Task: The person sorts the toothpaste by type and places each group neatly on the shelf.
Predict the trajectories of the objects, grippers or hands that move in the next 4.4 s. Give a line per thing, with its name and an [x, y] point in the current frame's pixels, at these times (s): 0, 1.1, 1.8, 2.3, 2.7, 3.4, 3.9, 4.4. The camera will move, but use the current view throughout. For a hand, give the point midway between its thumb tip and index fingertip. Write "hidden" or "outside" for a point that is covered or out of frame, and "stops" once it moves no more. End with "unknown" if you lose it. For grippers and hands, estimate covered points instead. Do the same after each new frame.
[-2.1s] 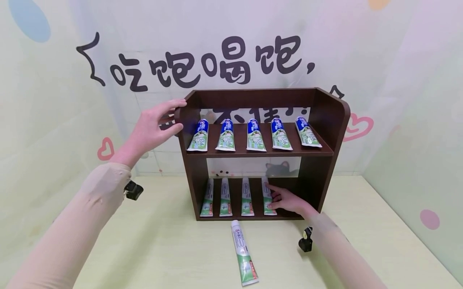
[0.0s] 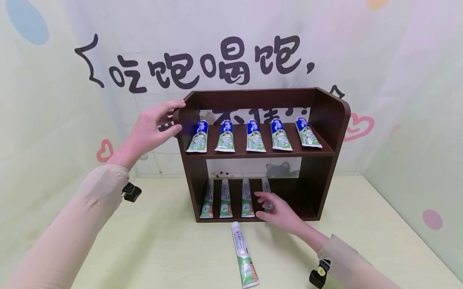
right hand: [248, 203] [236, 220] [234, 230] [234, 234] [234, 239] [230, 247] [227, 250] [226, 251]

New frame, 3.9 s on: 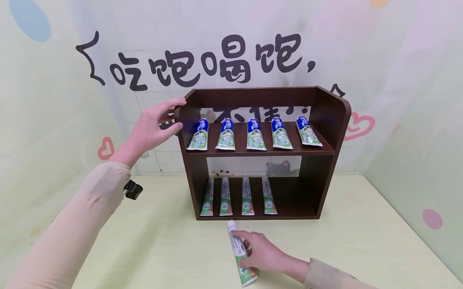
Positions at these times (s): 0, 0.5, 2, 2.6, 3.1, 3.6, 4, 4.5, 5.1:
white and green toothpaste tube: [242, 254] [239, 254] [263, 215] [277, 198] [285, 191] [287, 189] [288, 192] [289, 194] [289, 195]
right hand: [227, 247] [226, 248] [254, 211] [269, 194] [276, 188] [278, 186] [279, 190] [280, 192] [280, 196]

